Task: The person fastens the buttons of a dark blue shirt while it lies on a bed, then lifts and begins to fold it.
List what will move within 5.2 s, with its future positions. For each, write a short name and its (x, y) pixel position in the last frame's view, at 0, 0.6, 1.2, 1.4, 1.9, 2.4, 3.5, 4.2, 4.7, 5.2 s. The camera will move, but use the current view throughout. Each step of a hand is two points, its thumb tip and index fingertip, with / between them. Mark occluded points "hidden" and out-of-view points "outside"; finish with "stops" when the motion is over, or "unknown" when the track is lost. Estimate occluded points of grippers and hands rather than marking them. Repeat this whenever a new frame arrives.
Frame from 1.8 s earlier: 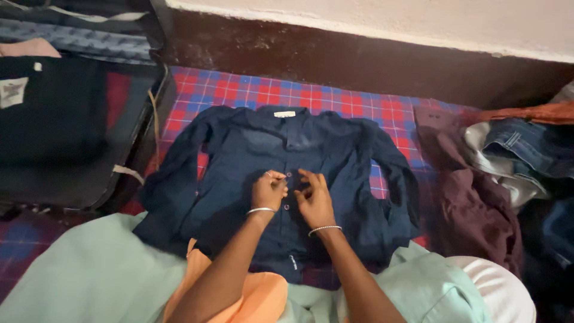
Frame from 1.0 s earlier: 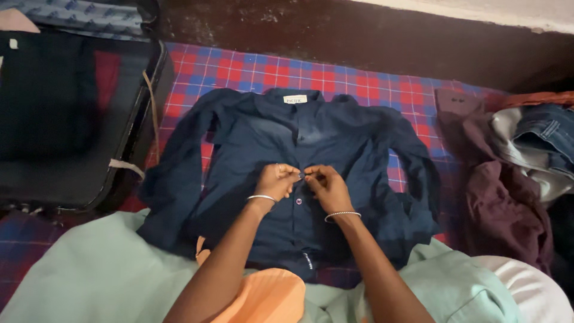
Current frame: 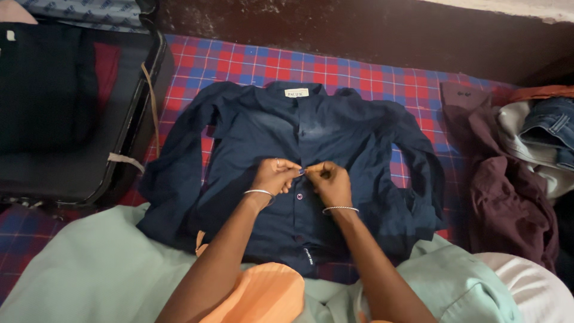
dark blue button-up shirt: (299, 177) (298, 175) (302, 172) (304, 170) (299, 174) (296, 172) (295, 174) (294, 176) (294, 173) (292, 152)
left hand: (300, 171)/(301, 172) (295, 169)/(296, 169) (304, 191)/(305, 169) (298, 201)/(297, 173) (287, 196)/(282, 176) (290, 194)/(291, 190) (292, 192)/(291, 192) (292, 198)/(291, 197) (244, 173)/(239, 163) (267, 179)/(250, 137)
right hand: (309, 171)/(309, 171) (309, 189)/(301, 166) (309, 194)/(311, 161) (319, 201)/(327, 168) (326, 198)/(324, 185) (302, 197)/(305, 192) (301, 195)/(312, 191) (306, 206)/(306, 191) (343, 188)/(369, 180) (328, 178)/(342, 151)

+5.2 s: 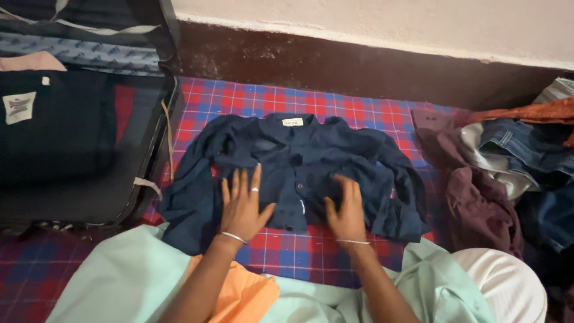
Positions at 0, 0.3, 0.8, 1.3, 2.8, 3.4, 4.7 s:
dark blue button-up shirt: (296, 176) (298, 179) (296, 183) (297, 183) (298, 187) (298, 185) (297, 190)
left hand: (274, 202)/(258, 164) (285, 236)/(285, 197) (279, 237)/(271, 228) (290, 214)/(290, 209) (296, 218)/(295, 217) (293, 217)/(293, 215) (276, 220)/(276, 198)
right hand: (328, 198)/(340, 173) (310, 229)/(325, 195) (318, 247)/(315, 235) (312, 215)/(307, 205) (306, 220)/(304, 215) (305, 219)/(302, 215) (335, 225)/(342, 201)

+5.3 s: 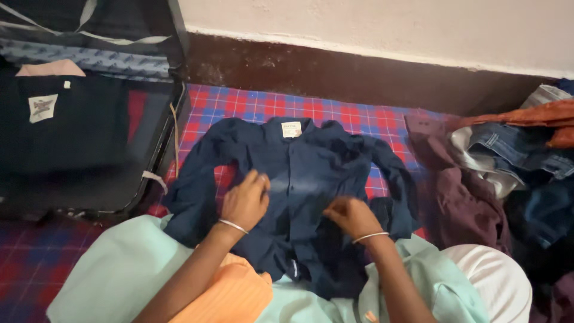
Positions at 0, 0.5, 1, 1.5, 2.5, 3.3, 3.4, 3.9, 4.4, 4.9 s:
dark blue button-up shirt: (291, 202) (290, 201) (290, 200) (291, 224) (287, 229) (340, 184) (359, 176) (355, 173) (381, 221) (325, 182)
left hand: (267, 205)/(267, 200) (256, 199)/(255, 192) (267, 213)/(267, 176) (258, 242)/(248, 236) (250, 186)/(240, 169) (270, 7)/(229, 5) outside outside outside (240, 4)/(238, 8)
right hand: (324, 221)/(329, 215) (342, 232)/(345, 234) (330, 213)/(329, 195) (336, 244)/(337, 247) (335, 195)/(333, 185) (552, 71)/(569, 73) outside outside outside (516, 35)/(495, 54)

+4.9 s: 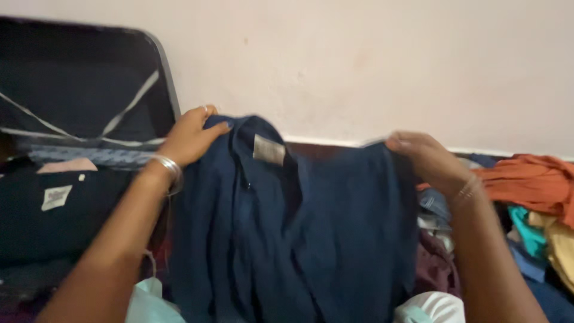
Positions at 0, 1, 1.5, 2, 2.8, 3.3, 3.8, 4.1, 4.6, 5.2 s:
dark blue button-up shirt: (291, 242) (271, 262) (272, 265) (276, 272) (277, 277) (277, 284) stops
left hand: (232, 132)/(231, 133) (265, 254)/(254, 230) (268, 275)/(258, 243) (272, 283)/(263, 254) (266, 252)/(265, 249) (273, 255)/(271, 254) (272, 260)/(274, 254) (271, 260)/(274, 255) (272, 258)/(274, 255) (270, 262)/(270, 257)
right hand: (392, 142)/(388, 152) (279, 255)/(301, 224) (289, 264)/(301, 237) (297, 269)/(297, 246) (279, 247)/(289, 246) (287, 245)/(290, 247) (284, 250)/(283, 253) (282, 253)/(281, 253) (280, 255)/(279, 255) (280, 260)/(277, 258)

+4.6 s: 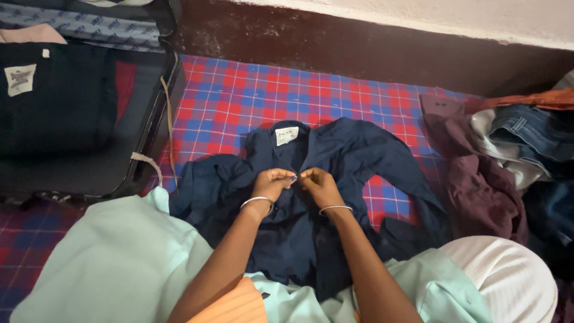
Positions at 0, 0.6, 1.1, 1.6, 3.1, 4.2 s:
dark blue button-up shirt: (298, 209) (295, 210) (295, 210) (294, 210) (291, 209) (296, 174)
left hand: (293, 180)/(294, 177) (290, 183)/(289, 178) (293, 182)/(292, 180) (289, 180)/(290, 177) (262, 158)/(254, 148) (275, 134)/(256, 85)
right hand: (303, 178)/(301, 177) (302, 184)/(299, 182) (297, 184)/(299, 181) (296, 185)/(298, 180) (333, 157)/(335, 145) (326, 121)/(353, 80)

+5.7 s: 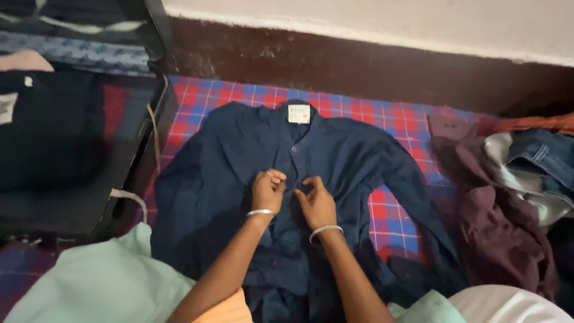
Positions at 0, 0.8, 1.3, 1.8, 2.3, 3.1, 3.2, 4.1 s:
left hand: (282, 184)/(282, 178) (286, 191)/(285, 186) (286, 187)/(287, 182) (286, 188)/(285, 183) (289, 189)/(285, 187) (284, 189)/(271, 181) (283, 190)/(271, 182) (273, 222)/(269, 211)
right hand: (297, 193)/(305, 185) (313, 185)/(313, 187) (295, 187)/(298, 181) (298, 187)/(299, 183) (290, 192)/(299, 188) (294, 189)/(302, 186) (294, 188)/(303, 186) (313, 170)/(305, 182)

